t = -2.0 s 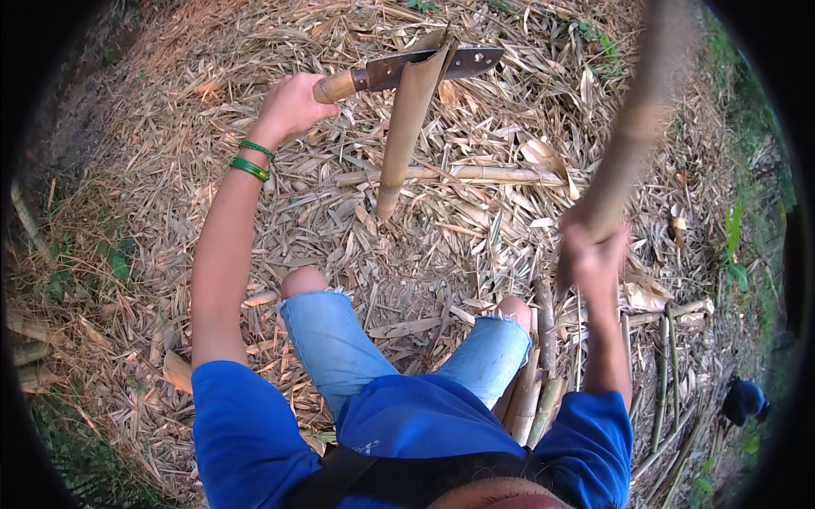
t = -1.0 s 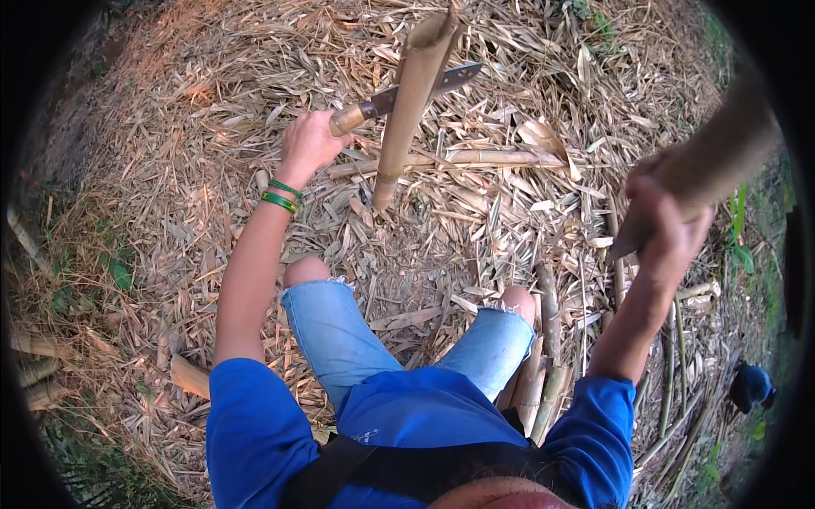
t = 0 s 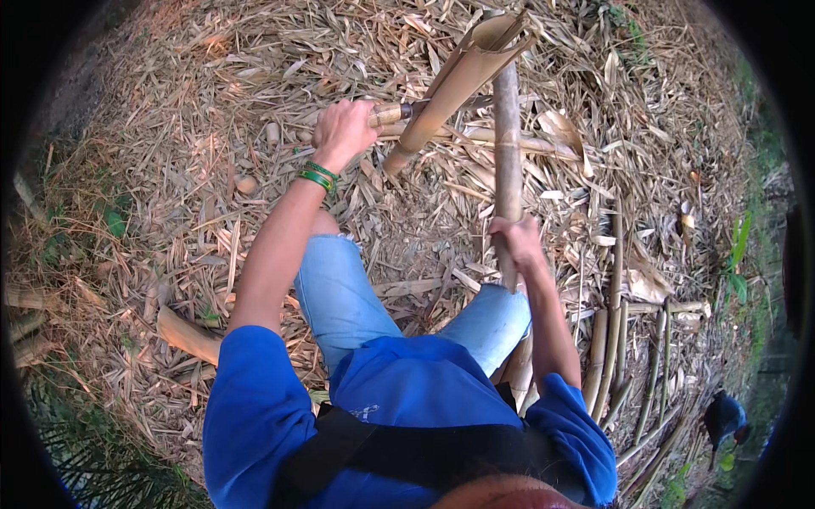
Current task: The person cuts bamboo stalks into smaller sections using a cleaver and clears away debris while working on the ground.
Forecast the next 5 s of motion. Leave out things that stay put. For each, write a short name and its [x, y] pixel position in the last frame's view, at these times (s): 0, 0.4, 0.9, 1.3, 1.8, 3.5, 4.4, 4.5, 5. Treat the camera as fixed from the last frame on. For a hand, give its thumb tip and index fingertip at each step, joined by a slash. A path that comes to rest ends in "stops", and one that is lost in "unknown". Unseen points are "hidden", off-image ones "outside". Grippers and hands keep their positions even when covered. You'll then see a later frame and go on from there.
cleaver with wooden handle: [414, 109] [409, 99] [398, 117] [396, 133] [383, 139] [394, 133] [478, 216] [492, 206] [475, 209]
split tan bamboo section: [439, 104] [428, 99] [423, 101] [426, 113] [411, 107] [430, 107] [495, 203] [492, 195] [489, 193]
thick grey wooden stick: [508, 172] [720, 167] [694, 130] [495, 154] [454, 152] [483, 150] [454, 202] stops
left hand: [381, 128]/[371, 114] [376, 121]/[361, 110] [370, 139]/[359, 127] [376, 156]/[364, 142] [364, 154]/[352, 147] [377, 147]/[372, 141] [413, 194]/[401, 192] [409, 219]/[390, 182] [398, 219]/[394, 196]
right hand: [494, 226]/[494, 222] [725, 137]/[713, 118] [646, 140]/[641, 131] [474, 208]/[479, 206] [438, 202]/[439, 211] [464, 211]/[476, 206] [483, 210]/[478, 214] [491, 226]/[490, 230] [495, 256]/[494, 253]

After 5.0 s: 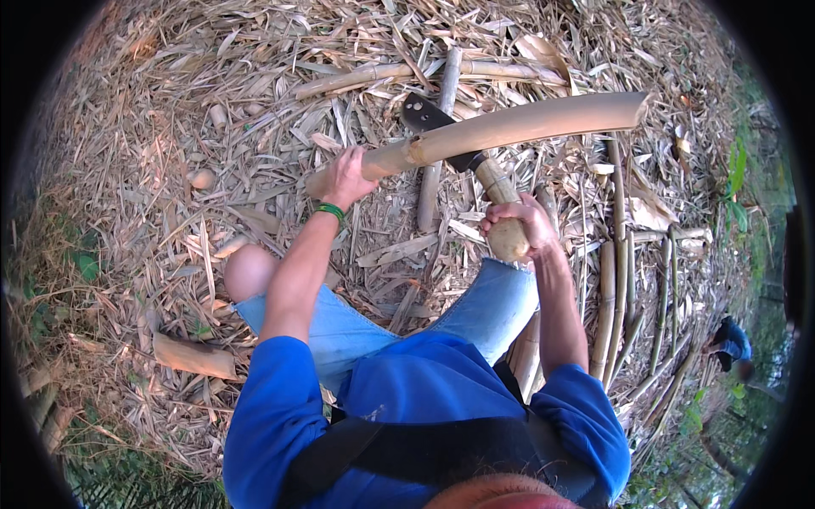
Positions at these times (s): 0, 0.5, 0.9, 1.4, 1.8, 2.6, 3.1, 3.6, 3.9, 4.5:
cleaver with wooden handle: [466, 157] [427, 143] [418, 159] [430, 163] [430, 169] [479, 160] [449, 131] [466, 119] [470, 144] [458, 106]
split tan bamboo section: [478, 134] [414, 135] [404, 151] [419, 152] [411, 163] [415, 145] [414, 124] [385, 137] [382, 135] [459, 117]
left hand: [375, 178]/[365, 152] [380, 218]/[362, 205] [358, 232]/[342, 219] [381, 238]/[363, 229] [364, 239]/[348, 225] [351, 227]/[335, 208] [389, 210]/[369, 204] [355, 225]/[337, 218] [359, 217]/[339, 213] [451, 98]/[478, 108]
right hand: [498, 210]/[496, 206] [405, 180]/[409, 174] [438, 179]/[434, 183] [404, 204]/[411, 198] [441, 201]/[439, 202] [503, 204]/[498, 199] [426, 184]/[435, 172] [497, 152]/[490, 158] [455, 193]/[464, 184] [447, 183]/[449, 167]

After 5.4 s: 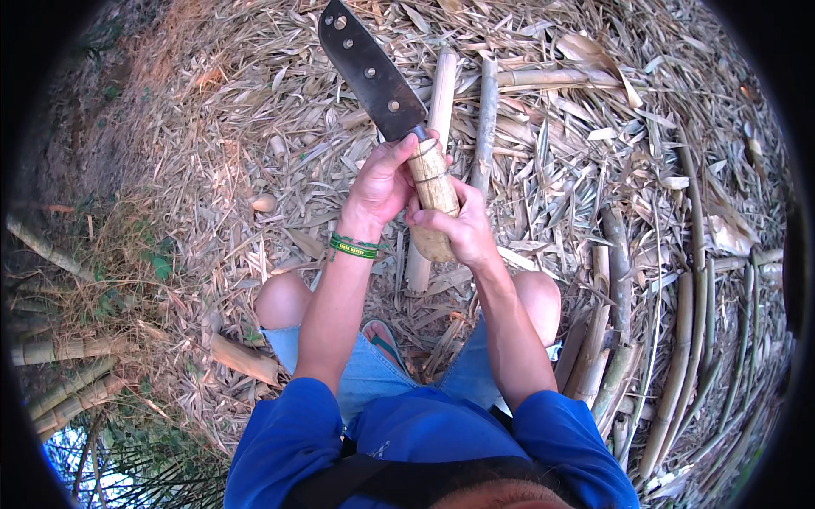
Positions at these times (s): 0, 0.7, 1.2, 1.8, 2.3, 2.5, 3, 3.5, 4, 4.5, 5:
cleaver with wooden handle: [406, 120] [406, 120] [390, 112] [406, 99] [394, 100] [385, 106] [379, 110] [359, 122] [394, 107] [381, 112] [386, 106]
left hand: [403, 137]/[431, 134] [427, 172]/[444, 165] [403, 137]/[435, 146] [427, 154]/[438, 164] [415, 153]/[432, 150] [415, 160]/[431, 156] [410, 168]/[428, 162] [376, 181]/[430, 150] [405, 191]/[445, 168] [421, 185]/[451, 171] [388, 158]/[423, 147]
right hand: [420, 215]/[417, 199] [425, 218]/[418, 205] [421, 220]/[418, 197] [434, 218]/[422, 189] [426, 223]/[416, 200] [422, 226]/[412, 200] [417, 231]/[407, 203] [427, 244]/[396, 209] [429, 243]/[400, 211] [421, 236]/[415, 210] [430, 210]/[442, 169]

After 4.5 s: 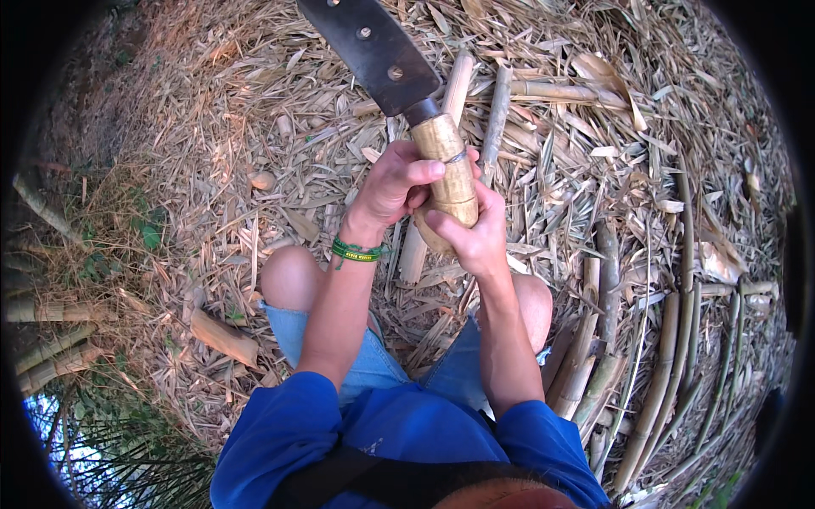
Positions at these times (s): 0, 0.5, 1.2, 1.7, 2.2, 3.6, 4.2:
cleaver with wooden handle: [410, 92] [414, 88] [439, 86] [440, 114] [452, 125] [427, 110] [449, 105]
left hand: [441, 164]/[468, 158] [411, 135]/[443, 132] [447, 153]/[453, 131] [429, 156]/[423, 136] [439, 170]/[435, 156] [426, 169]/[421, 159] [450, 180]/[431, 150]
right hand: [432, 216]/[428, 190] [442, 193]/[459, 155] [438, 183]/[470, 149] [454, 162]/[458, 151] [451, 167]/[455, 163] [437, 167]/[437, 160] [447, 158]/[455, 150]

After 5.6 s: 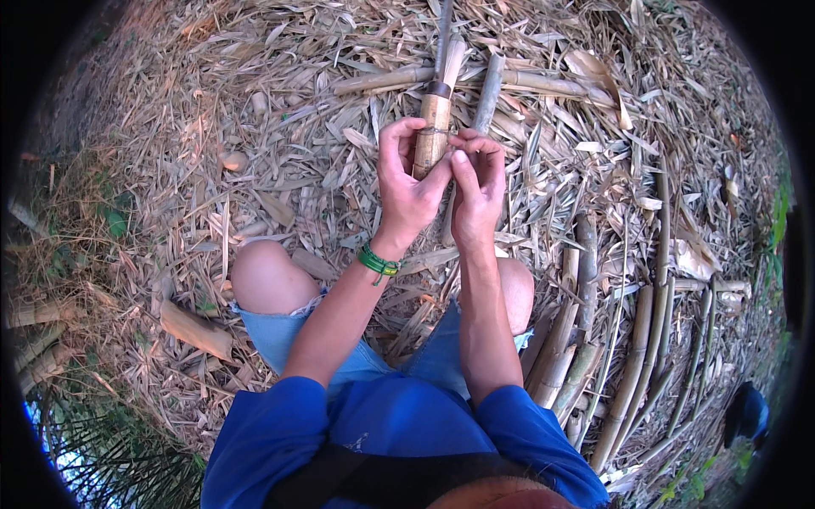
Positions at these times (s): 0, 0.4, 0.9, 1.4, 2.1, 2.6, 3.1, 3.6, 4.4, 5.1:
cleaver with wooden handle: [441, 79] [444, 80] [428, 77] [418, 83] [420, 80] [422, 83] [417, 80] [414, 82] [404, 82] [474, 76]
left hand: [449, 153]/[424, 124] [423, 137]/[420, 123] [409, 131]/[409, 124] [400, 132]/[401, 120] [401, 133]/[398, 123] [401, 136]/[403, 116] [397, 134]/[398, 123] [398, 140]/[392, 132] [410, 125]/[423, 114] [471, 163]/[463, 123]
right hand: [454, 154]/[466, 139] [418, 159]/[451, 133] [415, 179]/[447, 133] [405, 186]/[439, 137] [411, 186]/[446, 132] [409, 181]/[445, 134] [412, 181]/[442, 133] [407, 185]/[438, 142] [405, 177]/[439, 141] [434, 170]/[461, 137]

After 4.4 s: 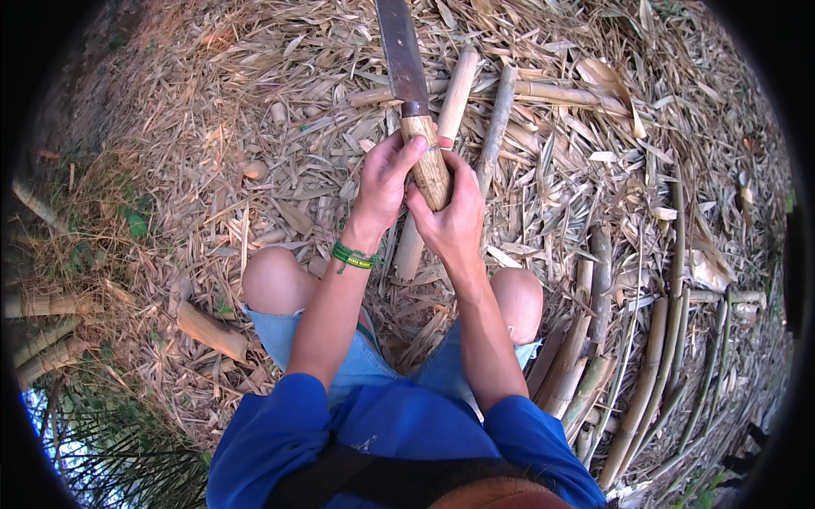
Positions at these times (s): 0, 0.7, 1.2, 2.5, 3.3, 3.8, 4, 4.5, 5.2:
cleaver with wooden handle: [411, 95] [478, 88] [487, 89] [504, 87] [483, 82] [488, 86] [487, 80] [485, 80] [438, 74]
left hand: [417, 138]/[432, 127] [476, 175]/[469, 135] [461, 167]/[452, 124] [478, 190]/[453, 158] [471, 175]/[447, 147] [467, 178]/[458, 147] [467, 173]/[457, 143] [459, 164]/[445, 145] [423, 144]/[438, 151]
right hand: [414, 188]/[447, 153] [442, 182]/[468, 149] [457, 178]/[477, 150] [486, 173]/[503, 156] [483, 163]/[491, 142] [490, 163]/[492, 148] [483, 160]/[487, 151] [493, 140]/[492, 133] [448, 179]/[463, 151]

